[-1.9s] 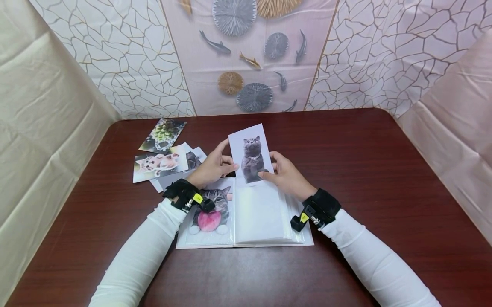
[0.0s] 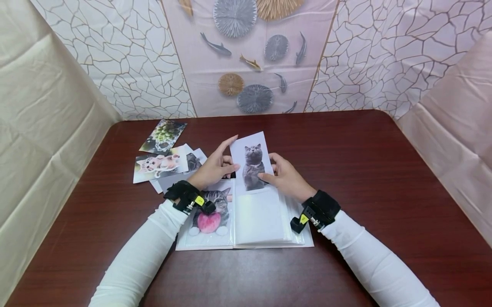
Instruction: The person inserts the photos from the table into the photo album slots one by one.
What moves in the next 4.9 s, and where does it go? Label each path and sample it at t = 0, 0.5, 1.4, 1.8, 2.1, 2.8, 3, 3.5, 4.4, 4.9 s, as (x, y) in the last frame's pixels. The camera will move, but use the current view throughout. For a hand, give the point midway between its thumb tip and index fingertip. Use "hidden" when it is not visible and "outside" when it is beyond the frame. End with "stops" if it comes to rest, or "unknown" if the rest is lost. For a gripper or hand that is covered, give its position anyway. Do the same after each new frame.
gray cat photo: (252, 163) (253, 165) (253, 171) (253, 174) (255, 178) (255, 186) (255, 187) (255, 191) (256, 200) (257, 205)
left hand: (244, 151) (244, 153) (246, 154) (247, 156) (248, 158) (249, 163) (249, 163) (250, 165) (251, 170) (251, 173)

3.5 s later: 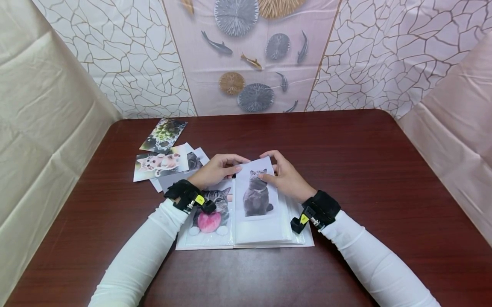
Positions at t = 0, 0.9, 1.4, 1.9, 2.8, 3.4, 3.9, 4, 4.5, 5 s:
gray cat photo: (256, 190) (257, 199) (258, 205) (257, 207) (257, 207) (248, 204) hidden hidden hidden hidden
clear plastic photo album page: (258, 207) (258, 207) (258, 207) (257, 208) (257, 207) (248, 205) (234, 203) (233, 203) (214, 207) (210, 211)
left hand: (250, 164) (252, 170) (252, 172) (252, 174) (252, 177) (250, 170) (239, 166) (237, 164) (218, 164) (216, 178)
right hand: (265, 166) (265, 171) (265, 173) (265, 173) (264, 171) (259, 165) (253, 173) (253, 176) (256, 177) (258, 175)

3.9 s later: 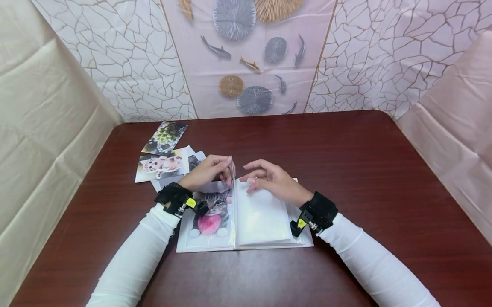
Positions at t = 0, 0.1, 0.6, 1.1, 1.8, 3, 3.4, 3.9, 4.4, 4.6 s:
pink and white kitten photo: (162, 165) (162, 165) (162, 165) (162, 165) (162, 165) (159, 165) (147, 176) (165, 168) (202, 165) (214, 165)
clear plastic photo album page: (234, 203) (232, 203) (214, 207) (210, 212) stops
left hand: (239, 167) (237, 165) (218, 165) (216, 179) (185, 163) (146, 170) (133, 163) (157, 146) (191, 145) (202, 145)

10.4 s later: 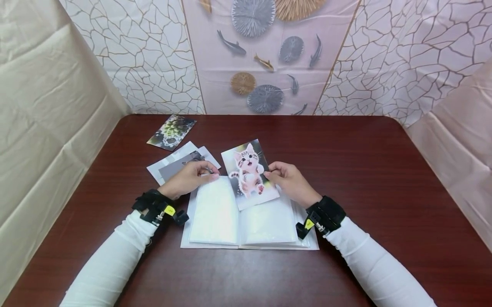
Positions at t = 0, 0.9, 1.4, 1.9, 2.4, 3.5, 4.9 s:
pink and white kitten photo: (250, 174) (249, 174) (249, 175) (250, 174) (248, 170) (232, 126) (223, 149)
left hand: (223, 175) (224, 180) (225, 179) (226, 179) (221, 179) (217, 175) (213, 174)
right hand: (270, 175) (270, 175) (270, 175) (270, 175) (268, 170) (254, 139) (245, 156)

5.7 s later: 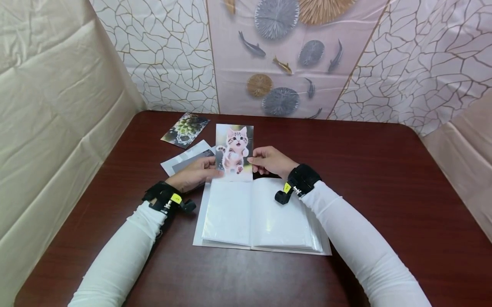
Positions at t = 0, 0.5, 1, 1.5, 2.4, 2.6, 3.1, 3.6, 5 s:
pink and white kitten photo: (234, 153) (235, 154) (234, 155) (235, 156) (235, 162) (236, 163) (235, 166) (234, 169) (234, 175)
right hand: (255, 162) (255, 165) (255, 142) (250, 136) (252, 145) (252, 147) (251, 150) (250, 152) (251, 158)

